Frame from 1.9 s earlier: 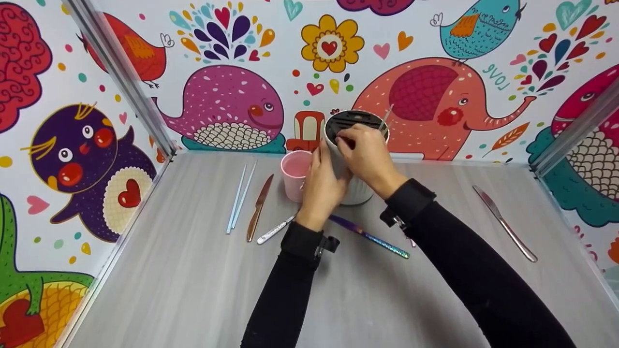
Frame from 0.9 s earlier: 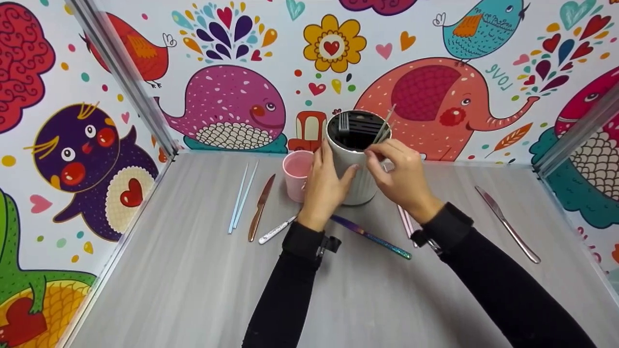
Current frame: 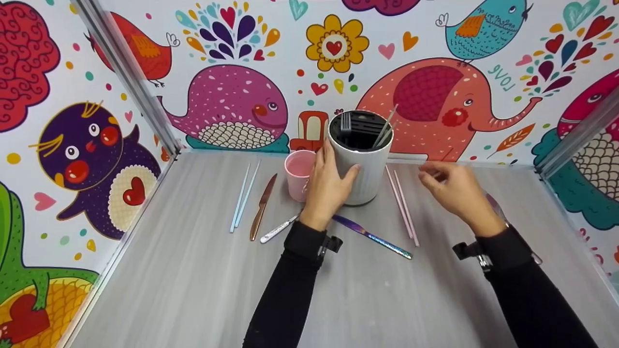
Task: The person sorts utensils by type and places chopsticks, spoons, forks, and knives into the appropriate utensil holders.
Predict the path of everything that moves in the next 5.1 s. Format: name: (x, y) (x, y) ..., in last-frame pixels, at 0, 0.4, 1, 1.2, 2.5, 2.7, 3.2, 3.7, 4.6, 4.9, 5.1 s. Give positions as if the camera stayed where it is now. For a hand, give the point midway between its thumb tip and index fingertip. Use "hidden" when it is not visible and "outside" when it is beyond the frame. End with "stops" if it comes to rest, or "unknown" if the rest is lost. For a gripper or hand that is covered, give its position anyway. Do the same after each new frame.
silver table knife: (499, 212) (499, 212) (499, 212) (499, 212) (508, 222) (508, 223) (512, 221) (517, 216) (499, 214) (486, 212) (480, 211)
right hand: (417, 178) (426, 207) (462, 209) (490, 214) (503, 230) (499, 231) (501, 232) (506, 228) (483, 225) (472, 222) (466, 220)

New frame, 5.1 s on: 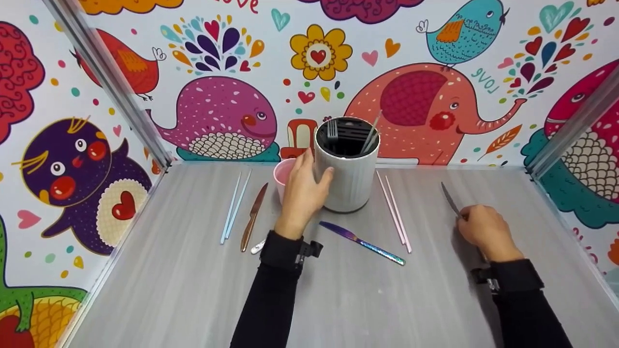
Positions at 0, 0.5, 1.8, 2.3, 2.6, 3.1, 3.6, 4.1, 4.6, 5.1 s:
silver table knife: (459, 215) (446, 202) (365, 190) (319, 172) (304, 175) (298, 180) (294, 182) hidden hidden hidden
left hand: (319, 161) (287, 160) (290, 182) (290, 183) (289, 181) (288, 183) (287, 187) (287, 188) (285, 182) (300, 167)
right hand: (458, 223) (445, 207) (354, 199) (315, 177) (302, 181) (296, 188) (294, 193) (296, 189) (318, 207) (344, 208)

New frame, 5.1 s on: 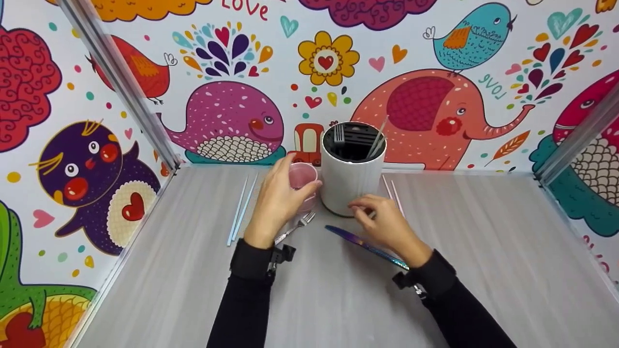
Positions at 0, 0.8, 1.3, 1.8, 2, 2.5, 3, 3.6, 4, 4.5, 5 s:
pink chopstick: (398, 198) (398, 198) (405, 218) (413, 216) (414, 212) (432, 174) (447, 155) (422, 146) (394, 144) (385, 141) (384, 141)
left hand: (307, 171) (335, 177) stops
right hand: (350, 213) (402, 217) (403, 222) (410, 218) (411, 212) (426, 185) (439, 161) (411, 152) (392, 150) (378, 154) (376, 156)

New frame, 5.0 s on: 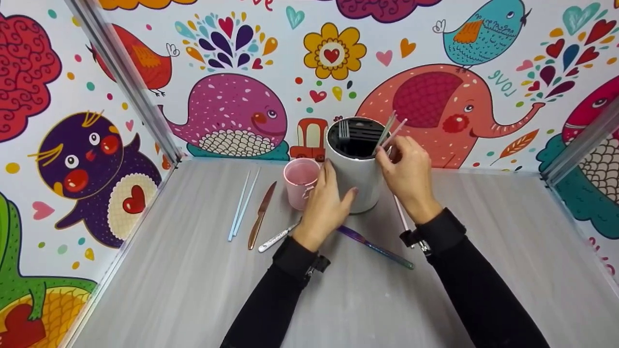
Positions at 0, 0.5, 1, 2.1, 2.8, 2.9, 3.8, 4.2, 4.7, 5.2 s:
iridescent table knife: (374, 246) (374, 246) (374, 246) (361, 238) (356, 229) (353, 219) (358, 191) (352, 174) (326, 167) (316, 173)
left hand: (341, 177) (341, 177) (340, 177) (339, 175) (327, 162) (325, 159) (276, 171) (300, 186) stops
right hand: (382, 152) (384, 158) (380, 192) (370, 249) (356, 239) (356, 232) (355, 205) (344, 186) (323, 175) (313, 181)

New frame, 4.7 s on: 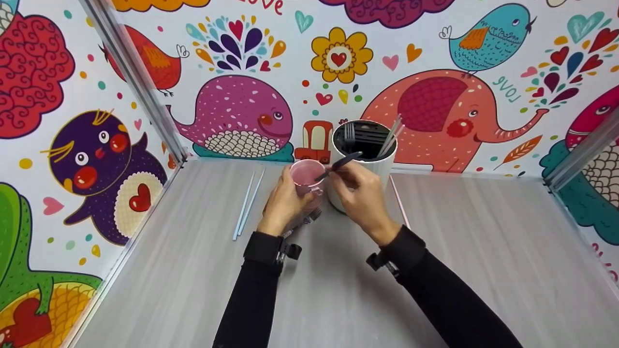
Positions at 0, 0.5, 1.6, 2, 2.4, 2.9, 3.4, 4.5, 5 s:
pink chopstick: (399, 203) (399, 203) (399, 203) (399, 203) (399, 203) (399, 203) (399, 203) (405, 207) (406, 175)
iridescent table knife: (333, 168) (322, 175) (307, 176) (305, 185) (305, 185) hidden hidden hidden hidden
left hand: (304, 184) (303, 185) (304, 184) (303, 184) (301, 179) (311, 167) (340, 168) stops
right hand: (329, 176) (319, 182) (311, 190) (312, 193) (325, 203) (354, 209) (396, 202) (401, 216) (401, 189)

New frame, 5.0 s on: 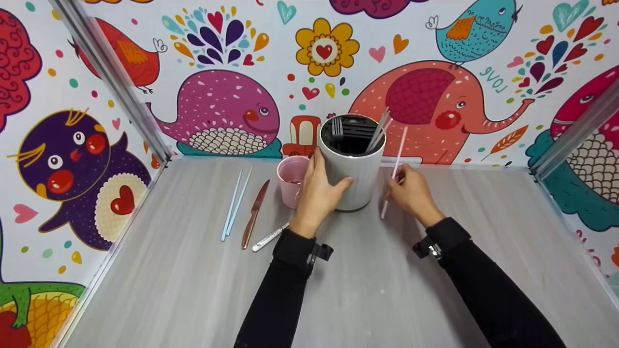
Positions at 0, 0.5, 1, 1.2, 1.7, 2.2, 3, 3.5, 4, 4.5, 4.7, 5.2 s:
pink chopstick: (395, 172) (409, 151) (439, 128) (432, 128) (398, 134) (388, 137) (380, 136) stops
right hand: (391, 183) (397, 162) (419, 135) (412, 135) (389, 141) (381, 143) (372, 152) (372, 151) (381, 157) (365, 176) (365, 176) (372, 176)

